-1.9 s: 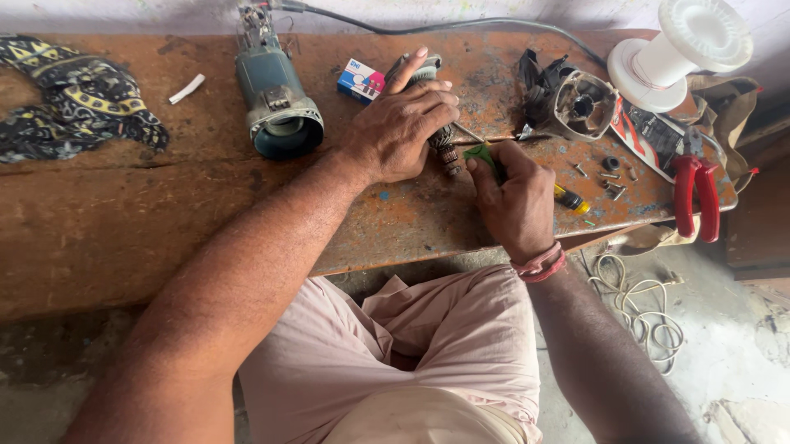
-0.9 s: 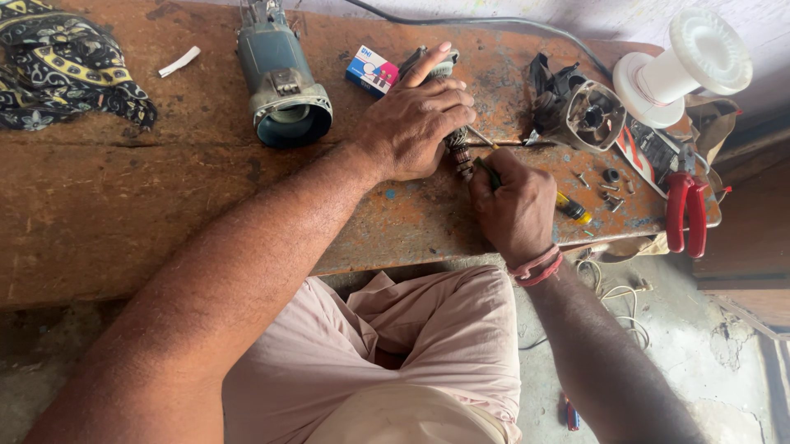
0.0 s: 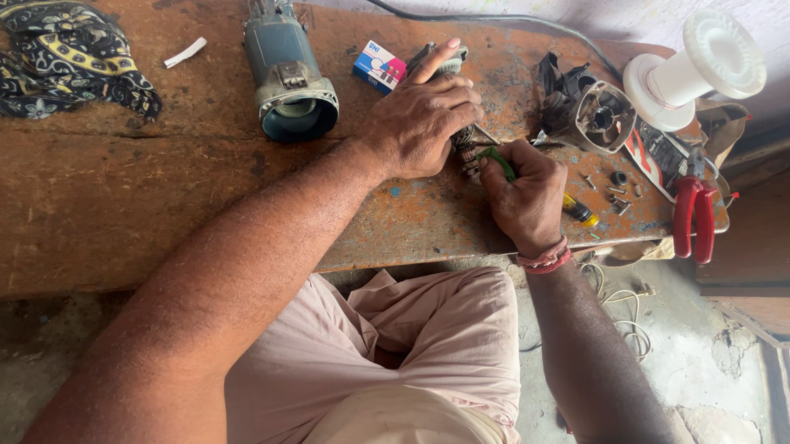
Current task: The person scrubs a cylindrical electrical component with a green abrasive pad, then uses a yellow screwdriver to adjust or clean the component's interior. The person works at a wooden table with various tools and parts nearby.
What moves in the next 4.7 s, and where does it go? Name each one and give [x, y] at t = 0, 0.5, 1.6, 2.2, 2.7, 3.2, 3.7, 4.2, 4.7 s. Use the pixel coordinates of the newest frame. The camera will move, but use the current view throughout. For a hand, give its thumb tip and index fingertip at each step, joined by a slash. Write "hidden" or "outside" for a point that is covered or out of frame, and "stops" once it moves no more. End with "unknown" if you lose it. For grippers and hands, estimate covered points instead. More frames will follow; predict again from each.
cylindrical motor armature: [458, 117] [457, 113] [457, 114] [458, 115] [458, 115] [456, 116] [457, 110] [460, 111] [473, 124]
green-backed maroon abrasive strip: [496, 159] [492, 159] [494, 183] [494, 160] [488, 161] [503, 150] [525, 102] [504, 88] [504, 88]
yellow screwdriver: [568, 201] [568, 201] [568, 201] [568, 201] [568, 201] [568, 201] [568, 201] [622, 183] outside
left hand: [441, 122]/[473, 113] [443, 130]/[476, 119] [442, 128]/[476, 119] [446, 128]/[474, 120] [445, 128]/[476, 121] [445, 123]/[475, 120] [439, 130]/[474, 116] [441, 114]/[487, 92] [484, 118]/[505, 77]
right hand: [487, 159]/[490, 163] [485, 155]/[488, 162] [491, 168]/[492, 170] [487, 157]/[495, 165] [487, 160]/[490, 167] [507, 152]/[510, 167] [576, 135]/[600, 110] [594, 189]/[600, 183] [607, 189]/[665, 165]

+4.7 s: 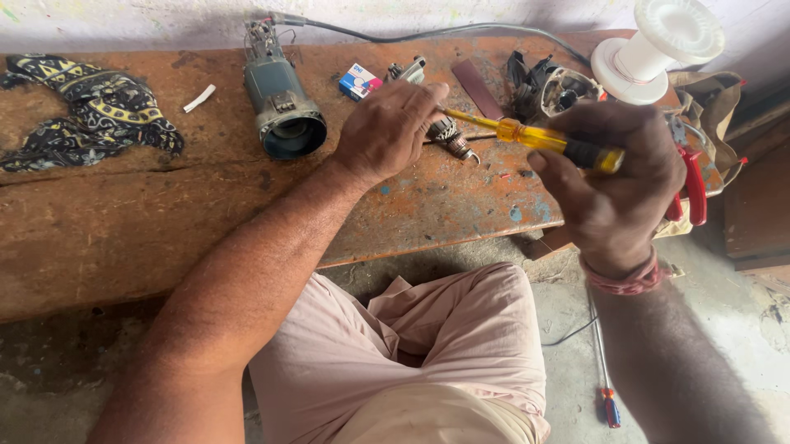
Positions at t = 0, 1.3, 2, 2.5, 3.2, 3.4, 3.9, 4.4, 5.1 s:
yellow screwdriver: [531, 136] [560, 171] [520, 163] [510, 155] [504, 161] [511, 157] [501, 162] [513, 160] [524, 160]
left hand: [447, 114]/[451, 74] [429, 112]/[450, 110] [425, 112]/[446, 117] stops
right hand: [539, 149]/[579, 119] [489, 158]/[493, 147] [472, 156]/[475, 150] [469, 157]/[472, 150] [465, 158]/[467, 152] [468, 156]/[469, 150] [461, 158]/[463, 149] [470, 156]/[472, 148] [476, 156]/[476, 150]

